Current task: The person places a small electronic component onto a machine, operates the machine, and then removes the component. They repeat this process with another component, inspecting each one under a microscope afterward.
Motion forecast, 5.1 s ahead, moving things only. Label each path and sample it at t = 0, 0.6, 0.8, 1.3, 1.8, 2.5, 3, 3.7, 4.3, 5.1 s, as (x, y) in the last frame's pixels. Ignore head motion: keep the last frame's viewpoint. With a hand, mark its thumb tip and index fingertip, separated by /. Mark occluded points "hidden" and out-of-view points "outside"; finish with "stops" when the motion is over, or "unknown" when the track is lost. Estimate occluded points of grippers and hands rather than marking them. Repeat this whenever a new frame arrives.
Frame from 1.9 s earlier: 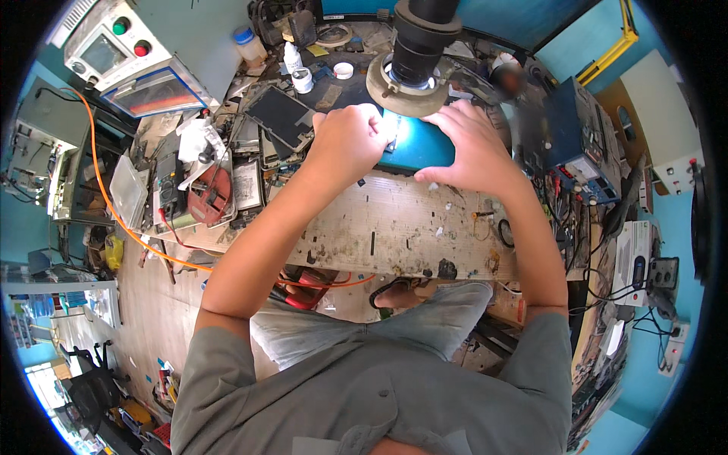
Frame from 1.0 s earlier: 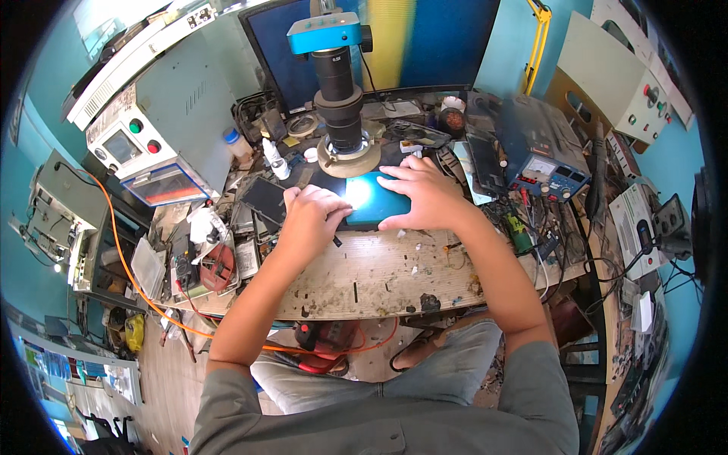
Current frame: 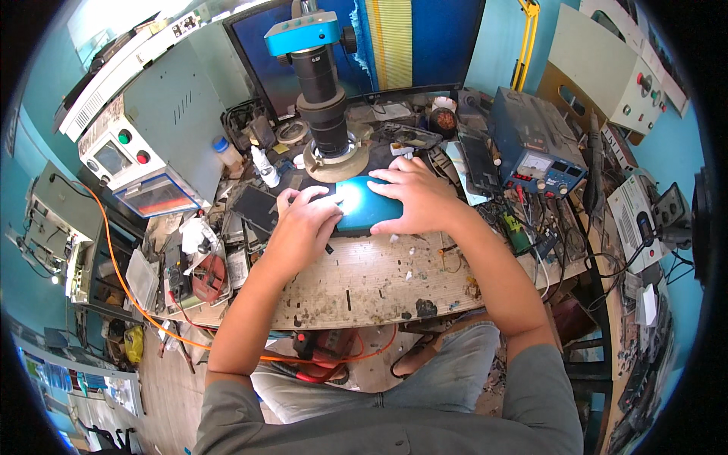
small flex cable component: (340, 205) (342, 202) (342, 202) (342, 202) (338, 204) (337, 184) (328, 182) (333, 184) (329, 179) (327, 181)
left hand: (338, 219)/(337, 214) (339, 220)/(339, 212) (339, 221)/(339, 215) (338, 223)/(338, 215) (323, 216)/(323, 212) (314, 194)/(317, 189) (319, 185)/(321, 180) (329, 190)/(322, 183) (320, 184)/(313, 181) (313, 183)/(309, 180)

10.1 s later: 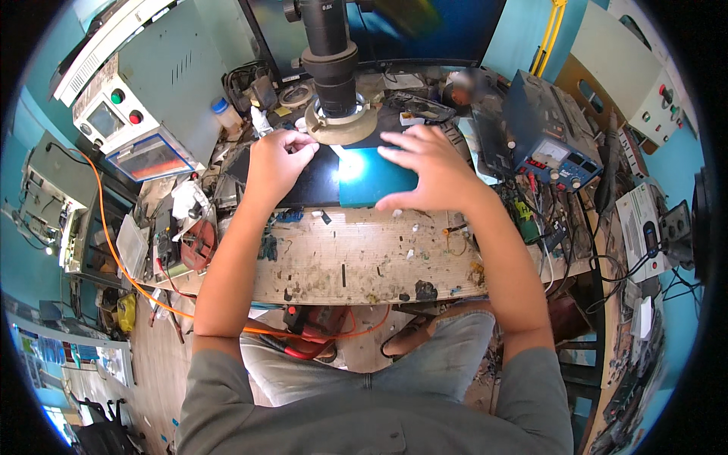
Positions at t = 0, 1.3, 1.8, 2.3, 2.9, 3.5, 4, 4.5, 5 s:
small flex cable component: (332, 147) (365, 179) (357, 164) (347, 172) stops
metal tweezers: hidden (422, 134) (426, 126) (429, 129) (422, 129) (445, 120) (443, 120) (432, 120) (430, 120)
left hand: (313, 148)/(307, 144) (349, 183)/(350, 171) (342, 184)/(349, 171) (340, 179)/(350, 162) (353, 181)/(352, 160) (246, 165)/(237, 161) (200, 192)/(193, 186) (195, 195)/(190, 191) (186, 187)/(181, 184)
right hand: (383, 208)/(386, 148) (426, 144)/(436, 145) (432, 140)/(441, 136) (430, 135)/(431, 127) (419, 146)/(412, 120) (439, 113)/(429, 119) (433, 118)/(425, 122) (423, 121)/(413, 124) (421, 121)/(413, 124)

